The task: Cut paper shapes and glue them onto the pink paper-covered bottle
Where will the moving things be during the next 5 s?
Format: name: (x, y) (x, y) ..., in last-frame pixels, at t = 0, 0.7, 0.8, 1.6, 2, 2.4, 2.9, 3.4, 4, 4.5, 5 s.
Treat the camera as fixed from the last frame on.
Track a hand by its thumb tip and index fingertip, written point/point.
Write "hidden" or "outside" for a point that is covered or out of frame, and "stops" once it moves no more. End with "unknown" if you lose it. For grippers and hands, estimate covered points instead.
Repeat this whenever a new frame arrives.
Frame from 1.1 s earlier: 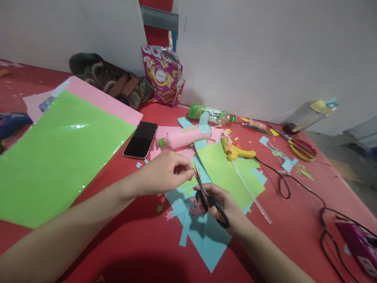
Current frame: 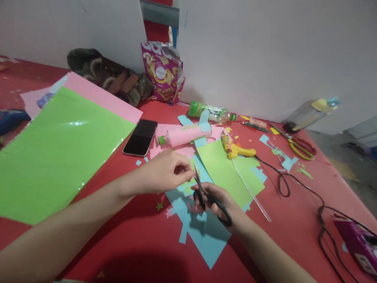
small pink paper piece: (194, 174) (194, 173) (195, 173) (196, 174) (196, 173) (200, 172) (201, 172) (201, 175) stops
left hand: (191, 173)/(188, 182) (193, 172)/(187, 181) (194, 172)/(186, 182) (195, 173)/(189, 183) (194, 173)/(189, 182) (201, 173)/(199, 183) (201, 172)/(200, 184) (202, 174)/(200, 185) stops
right hand: (213, 207)/(194, 191) (212, 207)/(195, 189) (212, 205)/(195, 188) (216, 205)/(194, 187) (213, 205)/(195, 188) (220, 202)/(198, 187) (218, 201)/(199, 185) (217, 201)/(199, 184) (217, 200)/(199, 187) (214, 201)/(198, 184) (210, 203)/(199, 184)

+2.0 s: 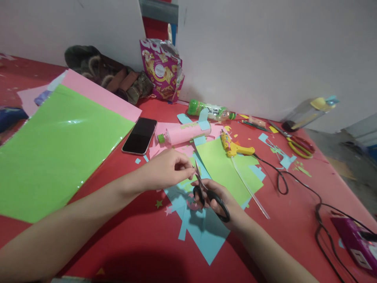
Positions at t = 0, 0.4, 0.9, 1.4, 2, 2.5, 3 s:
left hand: (194, 170)/(188, 180) (200, 171)/(198, 181) (200, 169)/(199, 181) (201, 171)/(199, 183) stops

